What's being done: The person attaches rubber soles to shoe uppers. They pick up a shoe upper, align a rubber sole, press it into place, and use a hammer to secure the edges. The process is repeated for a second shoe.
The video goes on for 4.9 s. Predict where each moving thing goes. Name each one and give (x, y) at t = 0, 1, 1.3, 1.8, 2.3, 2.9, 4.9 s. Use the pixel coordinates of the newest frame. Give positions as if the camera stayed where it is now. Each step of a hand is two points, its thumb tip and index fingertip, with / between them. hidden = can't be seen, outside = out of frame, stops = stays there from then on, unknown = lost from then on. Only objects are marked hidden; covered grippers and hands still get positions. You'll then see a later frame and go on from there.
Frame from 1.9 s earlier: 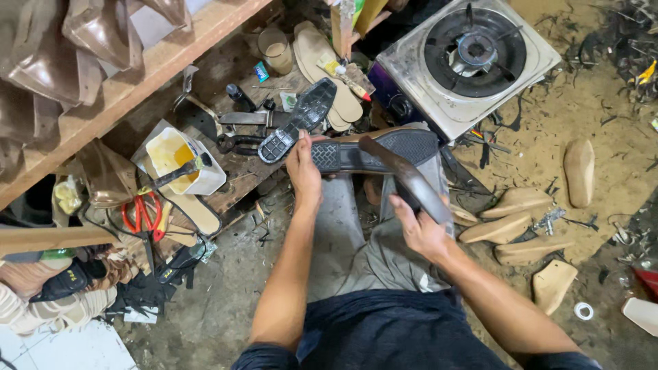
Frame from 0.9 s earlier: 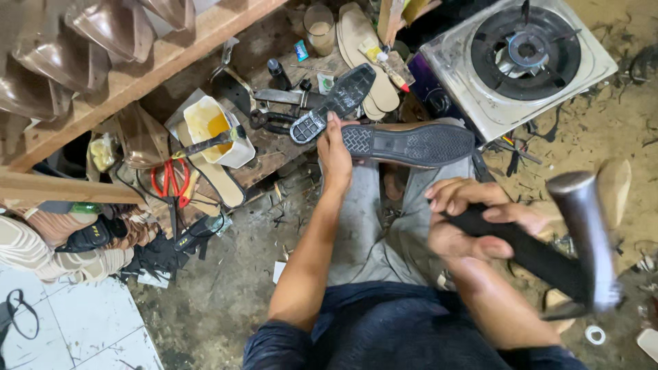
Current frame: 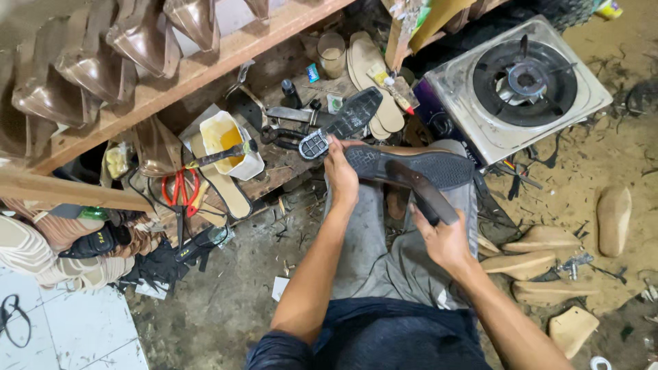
bronze shoe with attached black sole: (406, 165) (406, 188) (411, 192) (397, 196) (402, 202) (387, 222) hidden
black-handled cobbler's hammer: (429, 202) (466, 319) (419, 286) stops
left hand: (326, 137)/(362, 145) (330, 161)/(358, 149) (342, 159)/(380, 174) (393, 201)/(395, 155) (428, 251)/(396, 161) (346, 184)/(380, 177) (367, 224)/(345, 188)
right hand: (419, 207)/(425, 202) (477, 305)/(479, 301) (476, 242)/(477, 243) (403, 222)/(410, 175) (406, 224)/(419, 183) (405, 272)/(411, 221) outside

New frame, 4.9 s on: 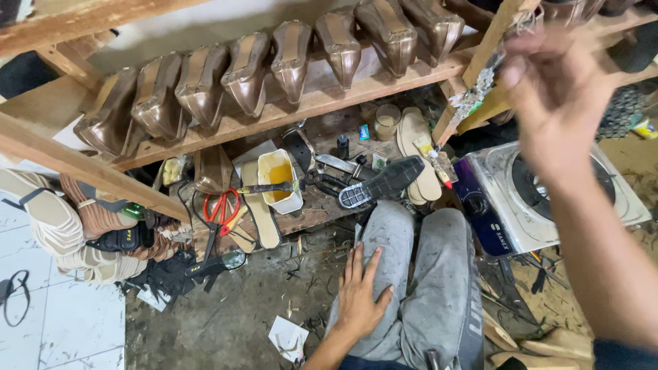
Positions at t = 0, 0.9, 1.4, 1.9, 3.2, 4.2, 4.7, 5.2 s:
black rubber sole: (382, 182) (382, 182) (382, 182) (392, 180) (404, 226) (444, 256) stops
left hand: (391, 289)/(377, 248) (397, 256)/(375, 214) (409, 150)/(406, 119) (384, 173)/(386, 159) (372, 235)/(372, 204) unknown
right hand: (524, 57)/(534, 42) (421, 245)/(420, 235) (418, 245)/(417, 237) (420, 248)/(418, 238) (426, 215)/(417, 183) (450, 278)/(456, 256) (450, 280)/(457, 258) (454, 278)/(462, 255)

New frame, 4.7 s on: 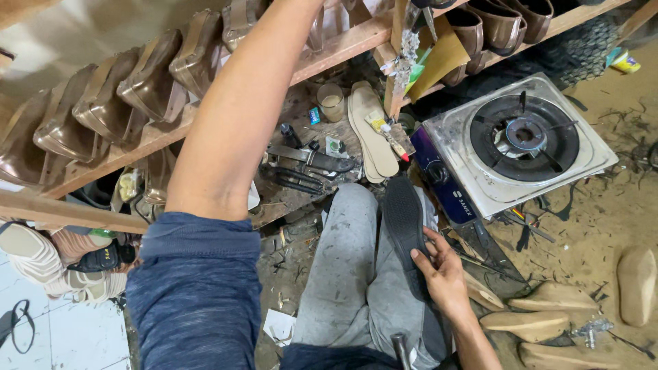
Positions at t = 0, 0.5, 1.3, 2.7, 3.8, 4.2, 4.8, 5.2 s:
black rubber sole: (408, 231) (410, 231) (410, 227) (407, 234) (555, 77) (568, 78) (587, 79) (561, 86)
bronze shoe upper on a wooden last: (159, 177) (159, 177) (156, 175) (348, 233) (314, 190) (314, 194) (325, 193) (328, 194)
right hand: (414, 252)/(421, 229) (418, 249)/(425, 225) (420, 241)/(426, 219) (356, 279)/(370, 215) (530, 92)/(551, 78) unknown

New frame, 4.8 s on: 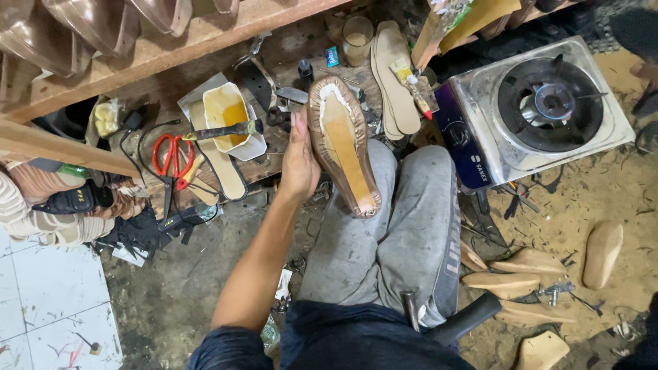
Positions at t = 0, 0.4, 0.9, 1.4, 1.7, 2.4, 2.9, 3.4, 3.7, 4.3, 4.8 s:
black rubber sole: (640, 46) (610, 51) (618, 99) (471, 168) (400, 217) (378, 209) (379, 209) (377, 212) (362, 228) (356, 229) (323, 203)
bronze shoe upper on a wooden last: (344, 145) (352, 146) (344, 155) (360, 174) (365, 182) (363, 173) (363, 172) (364, 175) (354, 189) (347, 188) (325, 169)
left hand: (294, 119)/(319, 98) (338, 148)/(330, 98) (333, 150)/(326, 104) (343, 154)/(362, 115) (329, 170)/(368, 134) (381, 183)/(376, 142) (382, 182)/(376, 146) (377, 184)/(377, 152) (374, 208)/(368, 168) (351, 197)/(356, 173) (293, 158)/(303, 142)
right hand: (587, 56)/(614, 37) (584, 39)/(609, 17) (594, 106)/(620, 87) (473, 202)/(480, 175) (412, 214)/(411, 202) (395, 200)/(393, 200) (396, 202)/(395, 202) (392, 204)/(392, 206) (379, 217)/(379, 219) (364, 217)/(369, 224) (342, 213)/(349, 220)

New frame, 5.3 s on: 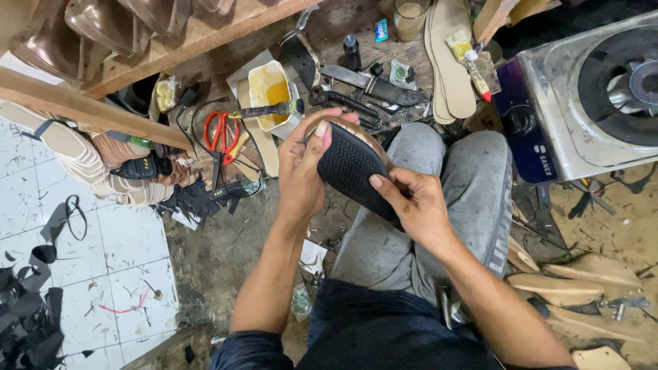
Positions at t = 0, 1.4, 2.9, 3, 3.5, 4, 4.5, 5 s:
black rubber sole: (356, 175) (437, 272) (442, 254) (440, 254) (433, 290) (469, 227) (458, 220) (423, 216)
bronze shoe upper on a wooden last: (363, 142) (450, 211) (451, 210) (451, 210) (445, 244) (463, 192) (450, 187) (426, 185)
left hand: (329, 129)/(340, 111) (426, 257)/(421, 233) (441, 229)/(434, 209) (441, 233)/(434, 204) (462, 270)/(458, 213) (472, 242)/(481, 189) (453, 232)/(457, 197) (421, 228)/(420, 187)
right hand: (376, 180)/(388, 196) (446, 259)/(475, 231) (460, 241)/(505, 205) (456, 244)/(495, 185) (454, 283)/(497, 210) (473, 225)/(500, 214) (451, 220)/(498, 197) (428, 223)/(442, 210)

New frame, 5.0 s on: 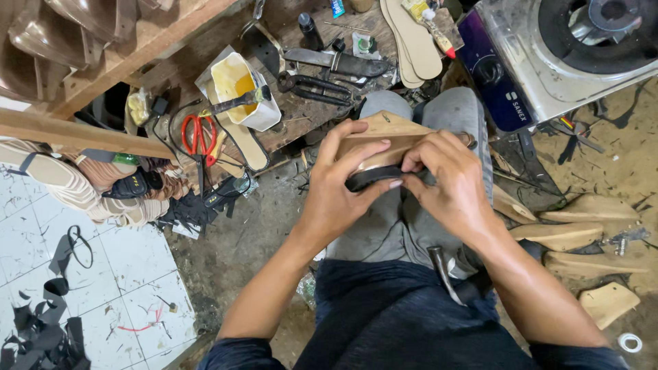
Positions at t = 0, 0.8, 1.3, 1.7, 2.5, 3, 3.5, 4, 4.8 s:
black rubber sole: (396, 173) (390, 163) (404, 164) (419, 162) (426, 168) (426, 177) (429, 162) (402, 164) (416, 191)
bronze shoe upper on a wooden last: (394, 142) (381, 144) (392, 143) (401, 144) (397, 153) (406, 158) (412, 147) (403, 140) (427, 145)
left hand: (396, 185)/(386, 144) (384, 166)/(362, 144) (391, 171)/(376, 147) (413, 165)/(404, 140) (447, 171)/(445, 136) (451, 175)/(449, 141) (454, 158)/(451, 125) (400, 172)/(388, 125) (417, 203)/(414, 171)
right hand: (405, 181)/(413, 164) (399, 166)/(414, 151) (422, 168)/(434, 148) (441, 166)/(453, 148) (460, 170)/(465, 135) (461, 175)/(463, 146) (463, 154)/(465, 125) (404, 177)/(421, 137) (421, 194)/(427, 185)

